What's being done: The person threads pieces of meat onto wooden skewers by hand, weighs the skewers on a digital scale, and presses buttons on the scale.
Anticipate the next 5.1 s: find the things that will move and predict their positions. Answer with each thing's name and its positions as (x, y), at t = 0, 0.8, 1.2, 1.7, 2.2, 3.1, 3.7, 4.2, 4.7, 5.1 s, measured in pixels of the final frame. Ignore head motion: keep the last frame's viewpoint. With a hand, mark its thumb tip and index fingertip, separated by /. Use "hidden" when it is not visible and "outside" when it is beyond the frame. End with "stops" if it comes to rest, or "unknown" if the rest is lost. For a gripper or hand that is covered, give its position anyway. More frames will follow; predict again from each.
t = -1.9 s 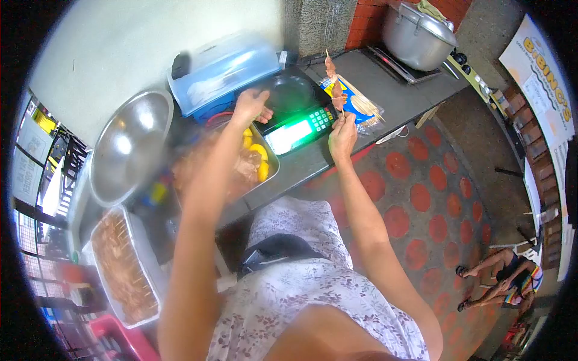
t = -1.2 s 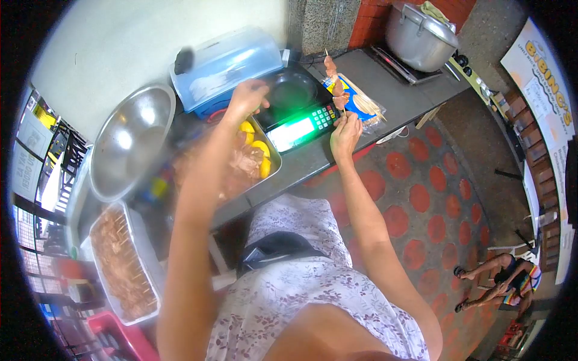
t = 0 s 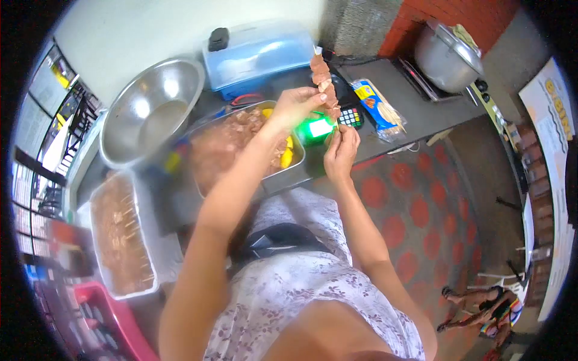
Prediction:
wooden skewer threaded with raw meat: (325, 88) (250, 138) (258, 143) (262, 141) (241, 141) (242, 125) (239, 113) (217, 120) (216, 124) (216, 129)
left hand: (325, 96)/(327, 96) (250, 131)/(254, 124) (239, 119)/(250, 117) (243, 108)/(258, 112) (221, 110)/(236, 113) (224, 117)/(244, 109) (252, 127)/(263, 124) (223, 132)/(231, 127) (208, 129)/(224, 131) (211, 129)/(225, 135)
right hand: (336, 131)/(337, 126) (279, 169)/(281, 168) (289, 166)/(287, 164) (287, 170)/(284, 174) (266, 170)/(263, 173) (273, 152)/(272, 149) (257, 140)/(251, 140) (239, 144)/(233, 141) (239, 145)/(236, 147) (237, 150)/(235, 147)

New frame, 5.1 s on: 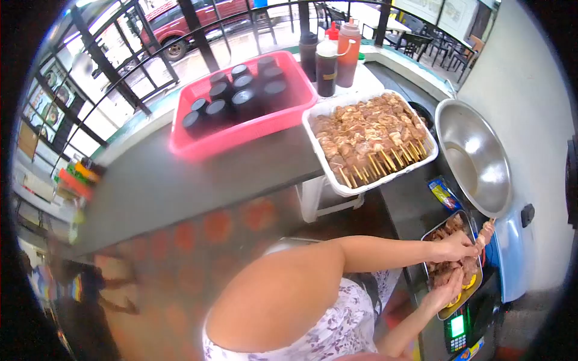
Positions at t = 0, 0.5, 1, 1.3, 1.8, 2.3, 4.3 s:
wooden skewer threaded with raw meat: (476, 248) (477, 246) (484, 245) (478, 221) (439, 137) (417, 102) hidden
left hand: (480, 247)/(471, 258) (476, 254)/(470, 258) (446, 229)/(447, 217) (208, 187)/(192, 166) (194, 190)/(175, 184) stops
right hand: (458, 268)/(457, 262) (461, 265)/(459, 254) (449, 251)/(448, 236) (450, 221)/(438, 210) (404, 141)/(392, 135) (379, 129)/(381, 114) (381, 135)/(380, 147)

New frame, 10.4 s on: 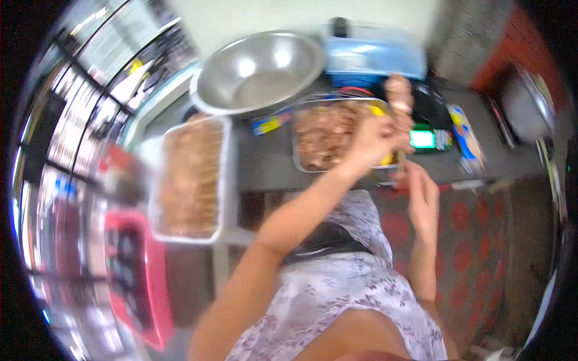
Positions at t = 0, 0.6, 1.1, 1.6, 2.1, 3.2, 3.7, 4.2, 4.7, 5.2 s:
wooden skewer threaded with raw meat: (400, 110) (387, 104) (379, 100) (368, 94) (374, 99) (374, 103) (371, 104) stops
left hand: (406, 135)/(408, 128) (393, 126)/(395, 128) (387, 120)/(390, 123) (377, 112)/(385, 117) (378, 105)/(385, 113) (377, 102)/(382, 107) (376, 95)/(380, 101) (374, 85)/(377, 94) (370, 86)/(375, 93) (369, 78)/(374, 89)
right hand: (413, 169)/(404, 163) (387, 145)/(377, 150) (385, 137)/(374, 135) (377, 129)/(370, 131) (377, 131)/(369, 136) stops

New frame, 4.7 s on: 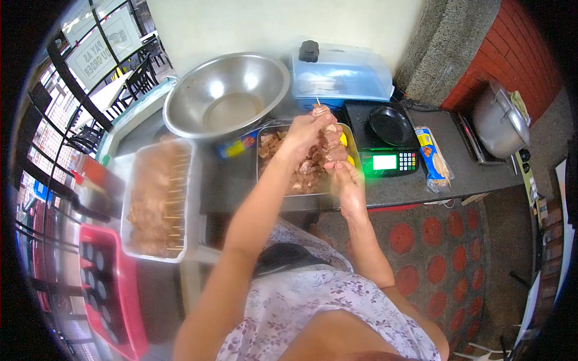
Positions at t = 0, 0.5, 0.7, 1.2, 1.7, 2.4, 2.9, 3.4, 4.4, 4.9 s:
left hand: (330, 113)/(335, 119) (329, 105)/(334, 115) (329, 103)/(334, 115) (328, 102)/(332, 112) (324, 101)/(328, 108) (323, 102)/(315, 88) (319, 104)/(307, 92) (321, 100)/(328, 107) (313, 99)/(325, 103) (311, 97)/(325, 103)
right hand: (338, 160)/(327, 164) (338, 160)/(327, 164) (337, 161)/(326, 165) (338, 159)/(327, 164) (332, 163)/(324, 167) (331, 160)/(319, 161) (328, 159)/(319, 165) (329, 157)/(317, 159) (328, 154)/(317, 156) (332, 156)/(325, 159)

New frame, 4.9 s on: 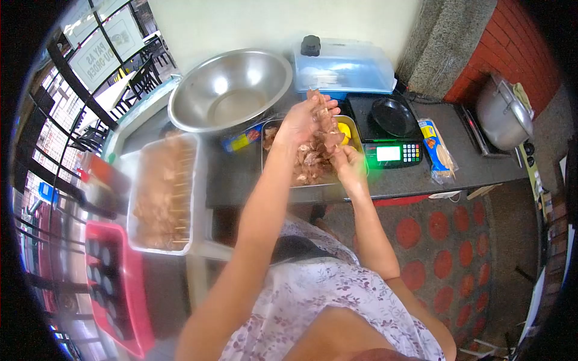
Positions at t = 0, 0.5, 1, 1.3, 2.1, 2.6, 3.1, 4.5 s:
wooden skewer threaded with raw meat: (325, 121) (326, 114) (332, 113) (385, 106) (393, 115) (392, 115) (390, 109) (152, 226)
left hand: (314, 89)/(327, 95) (332, 107)/(328, 99) (341, 116)/(333, 98) (345, 120)/(329, 100) (335, 128)/(332, 110) (328, 131)/(328, 117) (258, 154)/(250, 140) (243, 159)/(241, 150)
right hand: (336, 147)/(329, 151) (337, 143)/(331, 147) (355, 143)/(355, 141) (406, 129)/(407, 128) (434, 143)/(435, 141) (421, 140)/(422, 138) (416, 129)/(415, 126) (171, 218)/(170, 217)

